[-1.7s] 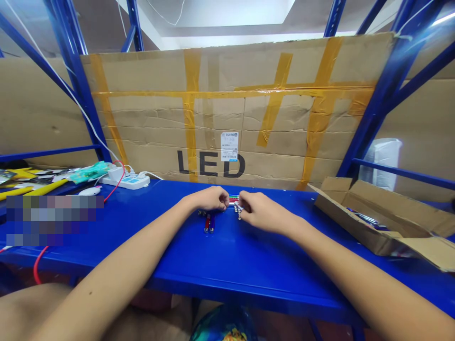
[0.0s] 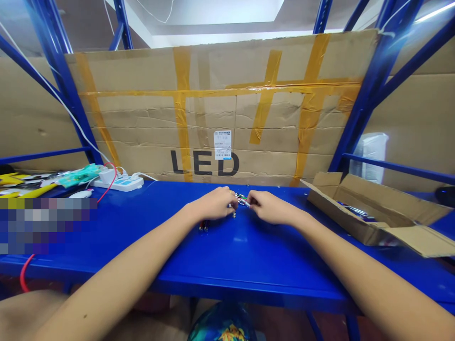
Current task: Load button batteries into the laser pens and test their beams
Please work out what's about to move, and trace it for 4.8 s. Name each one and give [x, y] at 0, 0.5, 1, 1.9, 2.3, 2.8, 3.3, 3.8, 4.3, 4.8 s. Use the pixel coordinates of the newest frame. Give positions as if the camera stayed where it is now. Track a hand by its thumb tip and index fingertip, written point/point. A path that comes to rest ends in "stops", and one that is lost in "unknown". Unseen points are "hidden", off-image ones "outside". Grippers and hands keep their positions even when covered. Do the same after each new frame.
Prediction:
button battery: hidden hidden hidden [228, 211] [228, 211] [228, 211] [234, 204] [240, 195] hidden hidden
button battery: hidden hidden hidden [228, 214] [228, 214] [228, 214] [228, 214] [228, 214] [228, 214] [233, 205]
left hand: [233, 210]/[236, 212] [229, 205]/[228, 210] [229, 209]/[227, 211] [227, 198]/[229, 198] [238, 197]/[244, 199] [224, 203]/[230, 206] [225, 210]/[227, 213] [238, 196]/[245, 197] [232, 198]/[237, 200] [228, 214]/[228, 215]
right hand: [253, 206]/[250, 207] [253, 208]/[249, 209] [252, 209]/[249, 209] [250, 205]/[243, 203] [248, 205]/[245, 203] [253, 203]/[246, 201] [249, 206]/[246, 206] [249, 203]/[245, 201] [250, 204]/[245, 200] [246, 207]/[241, 202]

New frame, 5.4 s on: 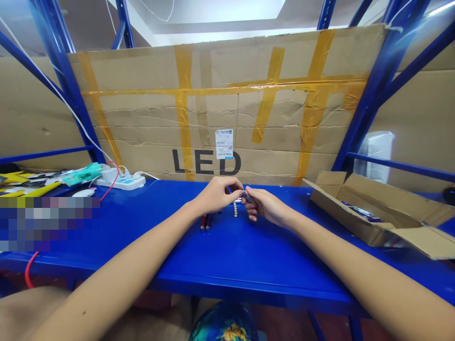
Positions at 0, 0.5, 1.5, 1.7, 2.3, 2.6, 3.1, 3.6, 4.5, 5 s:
small silver end cap: hidden [219, 209] [238, 194] [238, 193] [241, 192] [241, 193] stops
left hand: [240, 192]/[244, 192] [229, 191]/[232, 193] [237, 196]/[239, 196] [238, 197]/[239, 196] [242, 194]/[242, 194] [242, 196]/[241, 197] stops
right hand: [242, 187]/[245, 201] [241, 193]/[242, 201] [242, 199]/[243, 198] [245, 195]/[241, 199] [249, 194]/[248, 194] [250, 193]/[243, 197] [247, 197]/[245, 200] [250, 196]/[247, 201] [248, 195]/[248, 197] [248, 191]/[250, 203]

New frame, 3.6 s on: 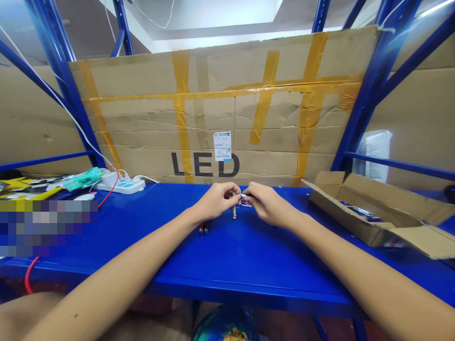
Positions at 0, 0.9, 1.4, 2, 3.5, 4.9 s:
silver laser pen: [246, 197] [247, 197] [247, 197] [251, 198] [253, 205] [229, 175]
left hand: [241, 198]/[241, 199] [241, 198]/[242, 199] [242, 200]/[242, 200] [241, 198]/[242, 200] [249, 207]/[253, 207] [221, 171]/[217, 174]
right hand: [248, 198]/[245, 203] [246, 197]/[247, 199] [246, 193]/[248, 205] [245, 200]/[249, 198] [254, 206]/[253, 209] [260, 219]/[263, 218]

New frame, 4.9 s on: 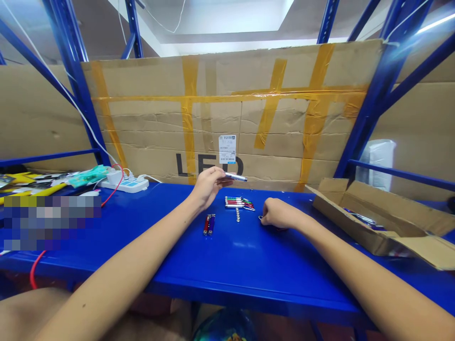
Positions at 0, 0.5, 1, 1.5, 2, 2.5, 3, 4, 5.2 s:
silver laser pen: [235, 177] [224, 185] [241, 193] [242, 197] [246, 197] [244, 194] [242, 190] [247, 194] [247, 193]
metal keychain clip: [261, 218] [253, 201] [251, 200] [250, 200] [252, 197] [254, 194] [257, 191] hidden hidden
left hand: [227, 174]/[223, 176] [228, 175]/[229, 174] [247, 198]/[246, 200] [247, 201]/[246, 204] [246, 201]/[250, 198] [246, 201]/[251, 202] [238, 192]/[238, 192] [244, 194]/[244, 194] [214, 167]/[235, 177]
right hand: [264, 222]/[267, 222] [252, 201]/[256, 202] [249, 198]/[255, 201] [252, 199]/[254, 202] [255, 203]/[251, 205] [258, 204]/[250, 205] [262, 192]/[261, 195] [250, 198]/[243, 195] [251, 194]/[251, 197]

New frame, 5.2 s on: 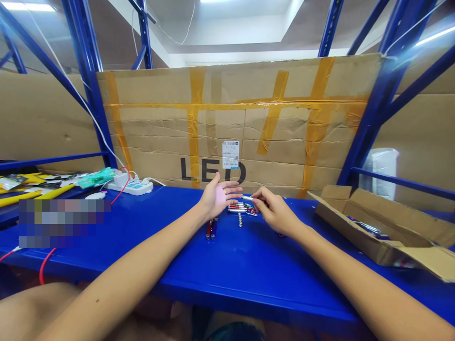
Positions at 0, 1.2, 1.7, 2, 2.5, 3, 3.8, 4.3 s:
left hand: [218, 172]/[238, 182] [219, 172]/[240, 185] [221, 173]/[241, 186] [221, 174]/[241, 186] [220, 173]/[240, 186] [221, 173]/[241, 186] [223, 173]/[242, 187] [247, 200]/[245, 197]

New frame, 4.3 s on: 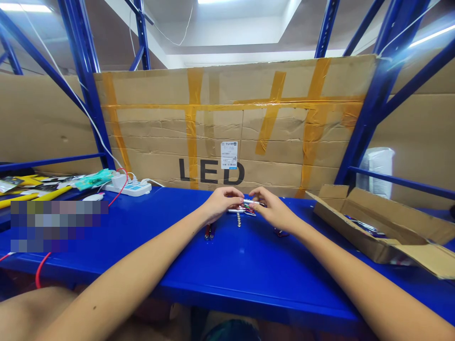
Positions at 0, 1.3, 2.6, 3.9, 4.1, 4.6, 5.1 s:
silver laser pen: [250, 202] [237, 200] [236, 201] [236, 201] hidden hidden hidden
blue laser pen: [212, 231] [212, 231] [212, 231] [250, 216] [263, 204] [257, 207] [255, 210]
left hand: [245, 200]/[244, 197] [229, 199]/[231, 199] [225, 195]/[226, 196] [231, 232]/[230, 230] [244, 227]/[244, 227] [237, 212]/[238, 217] [235, 216]/[236, 219]
right hand: [250, 204]/[250, 197] [250, 200]/[243, 200] [254, 198]/[248, 200] [258, 222]/[252, 217] [267, 210]/[260, 205] [258, 212]/[254, 210] [258, 213]/[252, 212]

